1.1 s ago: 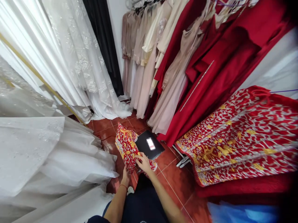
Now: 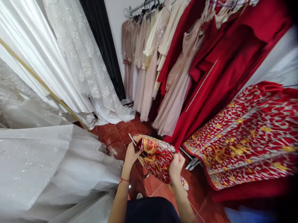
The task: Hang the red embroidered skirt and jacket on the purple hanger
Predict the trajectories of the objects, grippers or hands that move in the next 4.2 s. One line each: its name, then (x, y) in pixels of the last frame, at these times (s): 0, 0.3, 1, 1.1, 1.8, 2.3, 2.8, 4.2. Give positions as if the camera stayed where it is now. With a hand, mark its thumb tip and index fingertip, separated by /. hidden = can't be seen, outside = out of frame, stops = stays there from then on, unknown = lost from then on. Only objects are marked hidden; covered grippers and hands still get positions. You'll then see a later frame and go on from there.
red embroidered skirt: (244, 136) (244, 136) (244, 136) (244, 136) (279, 135) outside outside outside
red and gold embroidered jacket: (157, 158) (182, 173) (207, 147) (209, 144) (212, 107) (230, 106) (245, 93) (239, 103)
purple wire hanger: (291, 85) (291, 85) (291, 85) (291, 85) (291, 85) (291, 85) outside outside
left hand: (141, 149)/(137, 142) (154, 144)/(158, 143) (218, 130)/(219, 129) (218, 123)/(218, 119) (231, 85)/(225, 86) (260, 86)/(258, 87) outside/(286, 59) outside/(289, 81)
right hand: (174, 152)/(173, 157) (204, 158)/(204, 163) unknown

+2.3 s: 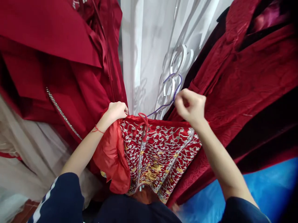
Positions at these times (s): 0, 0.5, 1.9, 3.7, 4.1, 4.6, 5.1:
red embroidered skirt: (157, 155) (176, 152) (168, 157) (158, 159) stops
red and gold embroidered jacket: (113, 155) (119, 129) (118, 149) (143, 112) (151, 112) (156, 114) (147, 117)
left hand: (127, 115)/(127, 115) (134, 84)/(128, 84) (147, 106)/(141, 104) (167, 94)/(163, 88) (163, 95)/(155, 95) (127, 105)/(125, 103) (123, 121)/(115, 113)
right hand: (174, 99)/(171, 105) (180, 130)/(167, 133) (184, 105)/(175, 111) (159, 116)/(167, 121) (166, 123)/(169, 124) (190, 101)/(187, 101) (192, 102)/(188, 103)

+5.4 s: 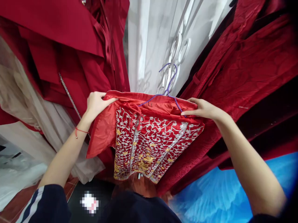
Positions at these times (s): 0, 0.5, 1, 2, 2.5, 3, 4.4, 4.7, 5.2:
red embroidered skirt: (151, 142) (151, 142) (151, 142) (151, 142) (168, 158) (134, 159) stops
red and gold embroidered jacket: (137, 107) (144, 104) (149, 111) (155, 115) (147, 121) (141, 128) (133, 129) (133, 132) (149, 134)
left hand: (116, 99)/(110, 100) (119, 97)/(113, 96) (116, 108)/(111, 112) (143, 114)/(141, 99) (146, 111)/(143, 102) (139, 109)/(127, 109) (134, 106)/(118, 107) (134, 106)/(118, 106) (139, 110)/(123, 111)
right hand: (181, 112)/(185, 108) (203, 102)/(200, 100) (207, 114)/(204, 111) (216, 123)/(216, 130) (196, 143)/(207, 128) (208, 127)/(216, 128) (190, 138)/(195, 144) (205, 142)/(209, 157) (160, 154)/(160, 161)

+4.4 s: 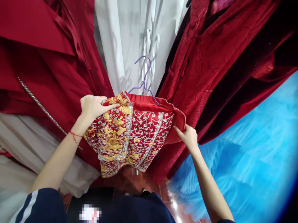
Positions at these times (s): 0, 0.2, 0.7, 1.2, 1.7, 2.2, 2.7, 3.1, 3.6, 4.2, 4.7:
red and gold embroidered jacket: (122, 127) (122, 129) (137, 127) (135, 131) (139, 128) (145, 124) (146, 124) (145, 122) (146, 124) stops
left hand: (118, 103)/(101, 107) (118, 104)/(101, 107) (123, 107)/(108, 111) (123, 110)/(108, 113) (128, 106)/(121, 100) unknown
right hand: (174, 124)/(178, 129) (185, 124)/(190, 137) (150, 144)/(151, 150) (138, 139)/(138, 138) (135, 140)/(136, 138) (147, 152)/(147, 155) unknown

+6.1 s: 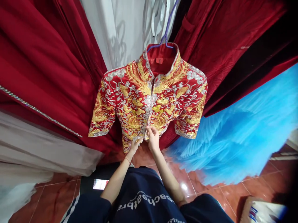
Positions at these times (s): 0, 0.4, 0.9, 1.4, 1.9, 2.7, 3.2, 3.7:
red and gold embroidered jacket: (149, 102) (149, 100) (149, 101) (152, 99) (154, 94) (154, 97) (154, 95) (147, 99)
left hand: (142, 138)/(142, 136) (143, 137)/(141, 134) (145, 134)/(145, 135) (118, 86)/(115, 77) (118, 59)/(107, 69) (114, 73)/(107, 81) (153, 81)/(137, 58) (146, 101)/(137, 91)
right hand: (147, 126)/(146, 129) (154, 100)/(151, 105) (157, 85)/(153, 92) (202, 81)/(210, 81) (206, 65)/(204, 80) (200, 75)/(200, 78) (166, 78)/(176, 63) (152, 99)/(153, 90)

